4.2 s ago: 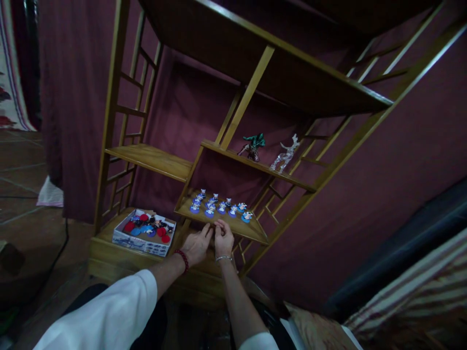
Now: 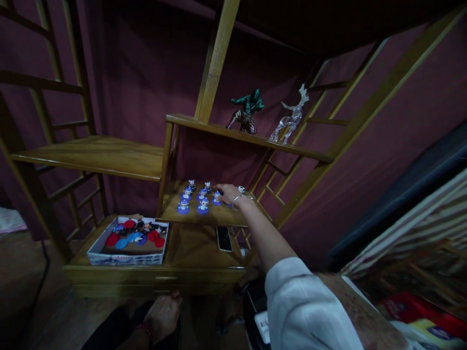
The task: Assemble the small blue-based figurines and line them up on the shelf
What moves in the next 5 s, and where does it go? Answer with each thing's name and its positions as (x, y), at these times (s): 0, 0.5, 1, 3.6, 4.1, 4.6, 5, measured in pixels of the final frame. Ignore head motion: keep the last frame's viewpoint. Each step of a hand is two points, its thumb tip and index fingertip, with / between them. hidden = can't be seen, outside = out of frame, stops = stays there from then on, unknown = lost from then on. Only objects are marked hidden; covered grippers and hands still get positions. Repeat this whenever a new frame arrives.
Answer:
right hand: (217, 200)/(213, 188) (216, 205)/(211, 190) (215, 203)/(210, 187) (137, 251)/(135, 250) stops

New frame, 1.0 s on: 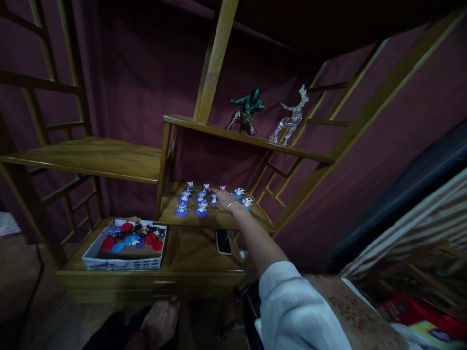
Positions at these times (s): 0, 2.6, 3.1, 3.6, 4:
right hand: (214, 206)/(209, 190) (134, 255)/(132, 254) stops

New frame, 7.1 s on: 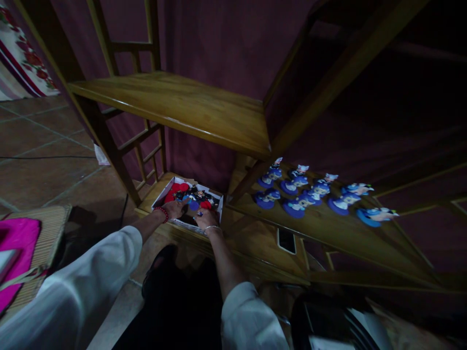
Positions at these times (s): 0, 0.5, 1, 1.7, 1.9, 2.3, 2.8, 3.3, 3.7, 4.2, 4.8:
small white and purple figurine with a round blue base: (194, 206) (195, 208) (197, 210) (200, 209) (196, 211) (198, 208) (198, 209) (199, 210) (201, 209) (198, 215) (203, 262)
left hand: (185, 212)/(187, 205) (186, 212)/(192, 205) (186, 214)/(192, 208) (190, 211)/(197, 204) (191, 210)/(197, 203) (194, 213)/(196, 204) (195, 214)/(197, 205) (197, 215)/(196, 207) (196, 215)/(198, 206) (197, 223)/(201, 212) (201, 286)/(204, 244)
right hand: (195, 217)/(195, 216) (196, 220)/(195, 216) (197, 218)/(196, 216) (199, 214)/(197, 212) (199, 215)/(198, 212) (198, 213)/(198, 211) (199, 212)/(198, 211) (199, 211)/(199, 210) (200, 210)/(200, 206) (203, 215)/(202, 208) (211, 268)/(215, 244)

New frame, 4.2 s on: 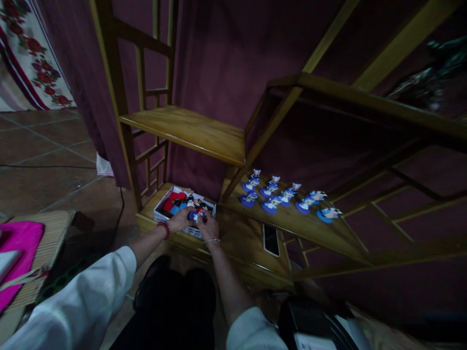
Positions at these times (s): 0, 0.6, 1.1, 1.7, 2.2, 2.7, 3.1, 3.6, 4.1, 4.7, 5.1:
small white and purple figurine with a round blue base: (196, 216) (203, 241) (221, 308) hidden hidden hidden hidden outside outside outside outside
left hand: (195, 223)/(198, 213) (202, 255)/(203, 229) outside/(216, 278) unknown
right hand: (200, 216)/(199, 210) (209, 244)/(211, 229) (230, 325)/(234, 280) unknown

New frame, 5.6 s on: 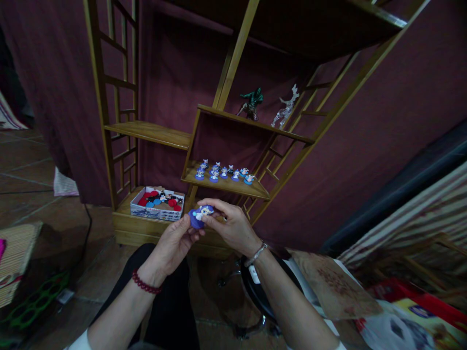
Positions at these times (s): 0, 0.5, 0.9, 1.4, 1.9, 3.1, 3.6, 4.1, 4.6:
small white and purple figurine with a round blue base: (201, 215) (203, 216) (203, 218) (200, 220) (200, 219) (197, 224) (198, 216) (200, 221) (201, 224)
left hand: (190, 215)/(201, 220) (193, 219)/(203, 221) (196, 222)/(203, 224) (193, 225)/(198, 225) (198, 228)/(200, 219) (191, 228)/(197, 226) (194, 223)/(199, 215) (196, 228)/(198, 217) (200, 230)/(201, 219)
right hand: (205, 216)/(198, 204) (207, 218)/(201, 207) (207, 219)/(198, 211) (202, 221)/(194, 213) (202, 221)/(196, 210) (199, 223)/(188, 214) (201, 222)/(194, 202) (200, 223)/(194, 212) (204, 224)/(197, 220)

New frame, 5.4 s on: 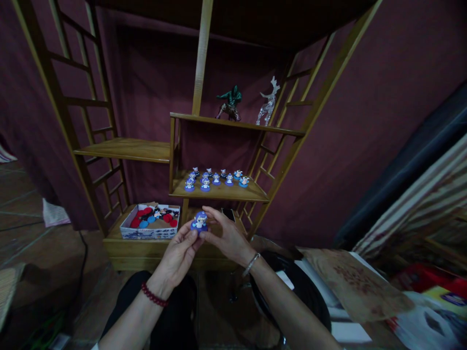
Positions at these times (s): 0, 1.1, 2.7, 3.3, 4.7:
small white and purple figurine with a round blue base: (199, 223) (218, 198) hidden (221, 185) (221, 185)
left hand: (196, 230)/(196, 220) (216, 202)/(216, 197) (219, 200)/(223, 188) (216, 203)/(224, 191) (215, 200)/(221, 192)
right hand: (201, 234)/(203, 207) (217, 206)/(218, 191) unknown

